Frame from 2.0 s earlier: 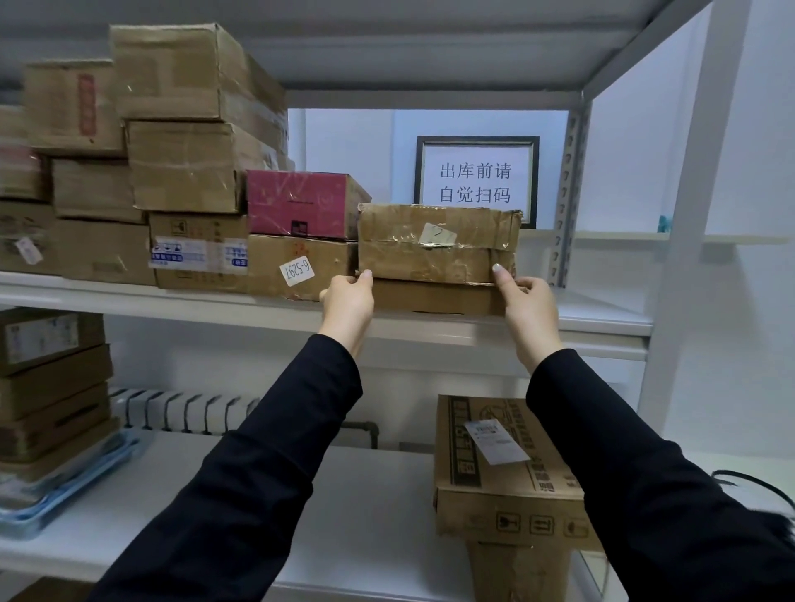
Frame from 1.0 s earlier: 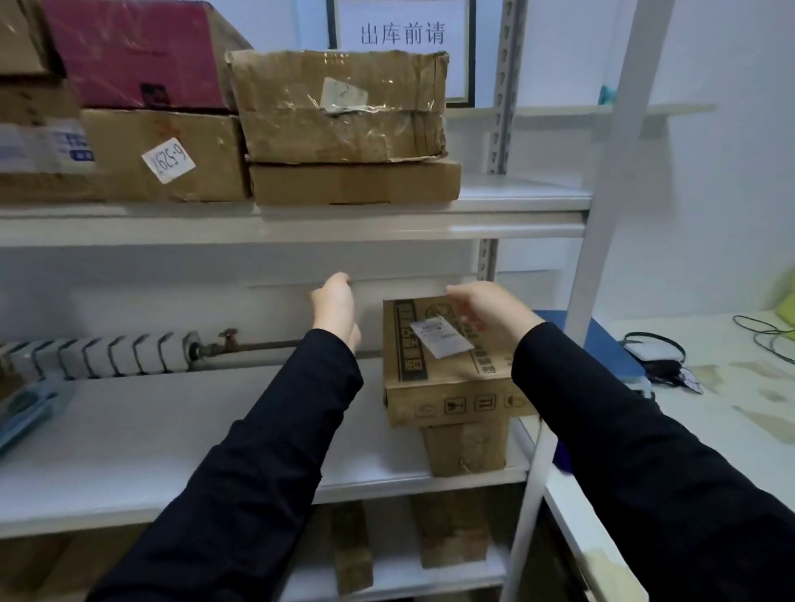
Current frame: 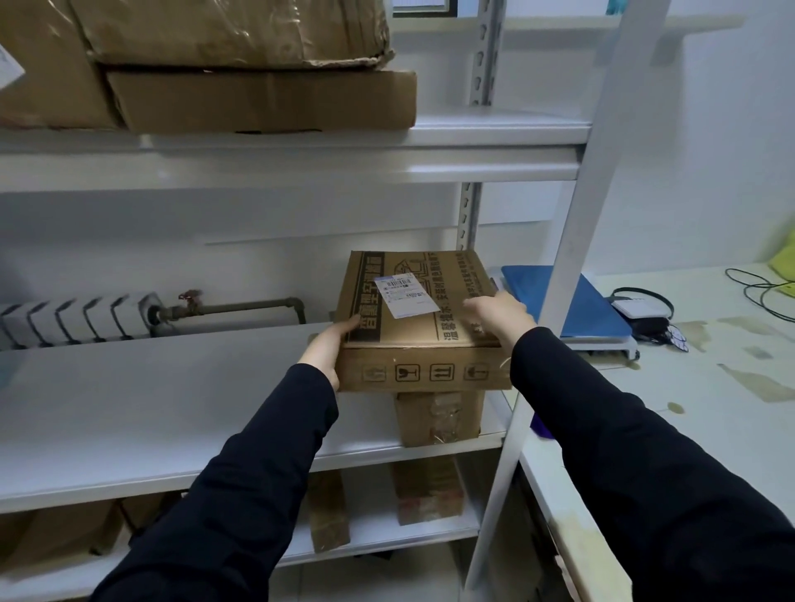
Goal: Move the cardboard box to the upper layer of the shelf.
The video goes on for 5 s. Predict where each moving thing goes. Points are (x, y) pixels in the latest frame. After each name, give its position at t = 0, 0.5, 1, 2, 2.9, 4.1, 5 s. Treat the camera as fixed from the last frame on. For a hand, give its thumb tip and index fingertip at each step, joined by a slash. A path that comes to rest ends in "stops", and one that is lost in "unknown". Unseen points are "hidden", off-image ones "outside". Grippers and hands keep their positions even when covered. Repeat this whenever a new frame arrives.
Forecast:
wide flat cardboard box with black print: (422, 318) (397, 300) (277, 426) hidden hidden outside outside
left hand: (367, 320)/(370, 332) (306, 296)/(317, 313) (139, 355)/(175, 394) outside unknown
right hand: (462, 298)/(483, 298) (479, 269)/(469, 279) (426, 330)/(406, 344) unknown

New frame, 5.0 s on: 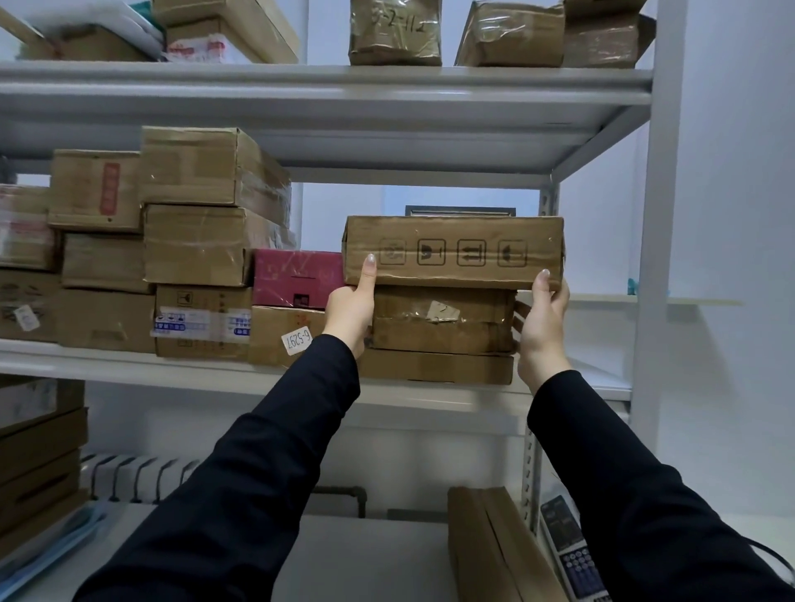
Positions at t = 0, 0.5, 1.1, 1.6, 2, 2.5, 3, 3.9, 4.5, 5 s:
long cardboard box with red print and shipping label: (499, 550) (499, 550) (499, 550) (499, 550) (499, 550) (499, 550) (531, 577) (496, 584) outside hidden
left hand: (372, 252)/(375, 296) (359, 292)/(366, 309) (382, 295)/(381, 310) (385, 313)/(369, 313) (397, 358)/(363, 344) (415, 438)/(382, 435) (465, 531)/(439, 533) (495, 549)/(431, 497) (473, 592)/(396, 451) (316, 561)/(276, 437)
right hand: (545, 266)/(554, 271) (540, 290)/(535, 290) (514, 309)/(515, 308) (511, 316)/(518, 316) (517, 372)/(511, 368) (503, 463)/(501, 465) (512, 533)/(529, 539) (512, 519)/(508, 532) (460, 469)/(452, 492) (315, 439)/(340, 436)

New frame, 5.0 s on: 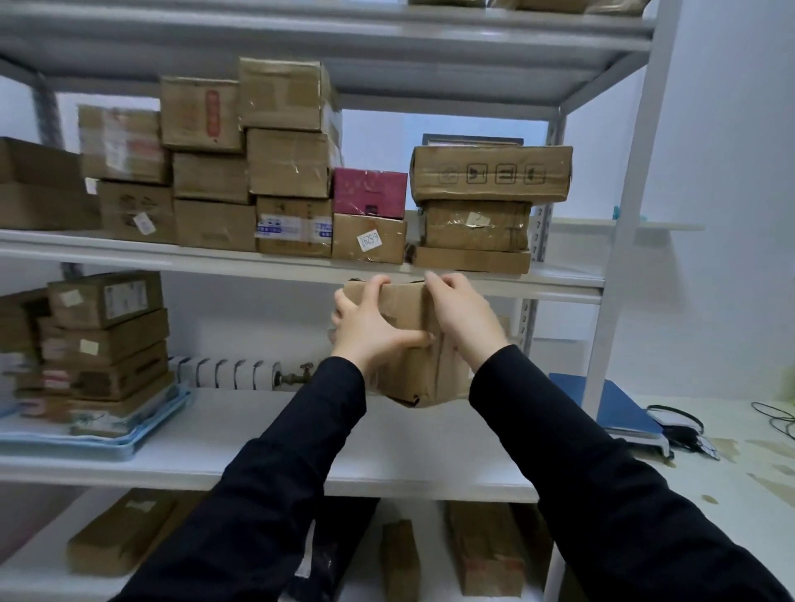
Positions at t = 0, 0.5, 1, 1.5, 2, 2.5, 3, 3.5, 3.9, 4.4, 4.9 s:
long cardboard box with red print and shipping label: (412, 341) (431, 279) (372, 111) (312, 68) (338, 96) (341, 94) (345, 96) (360, 91) (363, 109) (364, 117) (365, 118)
left hand: (431, 335)/(393, 282) (347, 279)/(320, 238) (314, 200)/(256, 164) (342, 140)/(241, 71) (375, 125)/(285, 61) (396, 91)/(303, 15) (381, 98)/(281, 37) (342, 120)/(304, 105) (333, 137)/(314, 124) (328, 159)/(323, 143) (327, 176)/(327, 159)
right hand: (431, 272)/(433, 280) (369, 244)/(412, 212) (356, 196)/(384, 144) (354, 143)/(384, 110) (383, 130)/(398, 111) (400, 110)/(406, 98) (402, 105)/(386, 114) (396, 115)/(394, 123) (400, 140)/(408, 118) (384, 182)/(389, 144) (374, 200)/(388, 171)

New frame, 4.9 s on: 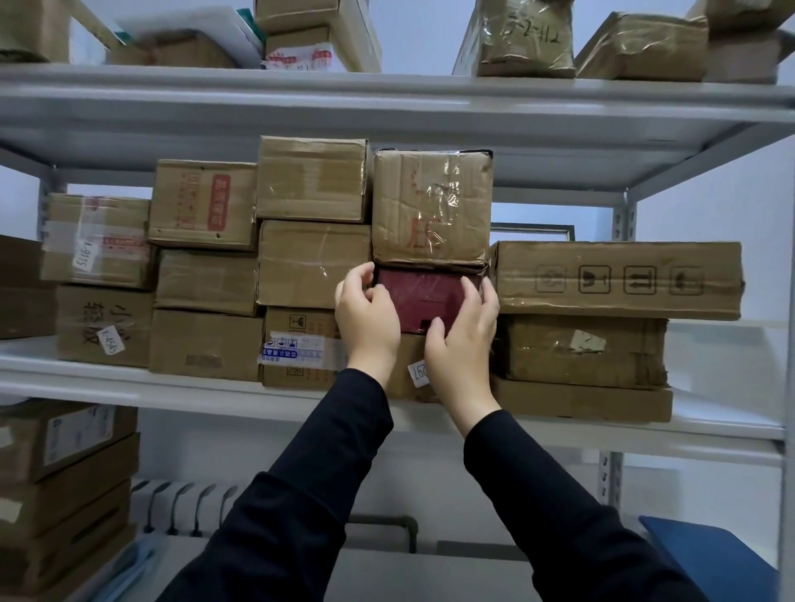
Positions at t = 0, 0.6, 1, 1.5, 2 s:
left hand: (372, 286)/(371, 261) (388, 321)/(369, 308) (386, 321)/(367, 309) (401, 328)/(369, 315) (380, 323)/(351, 308)
right hand: (439, 319)/(459, 277) (436, 345)/(478, 309) (434, 351)/(481, 309) (452, 339)/(508, 296) (433, 352)/(483, 299)

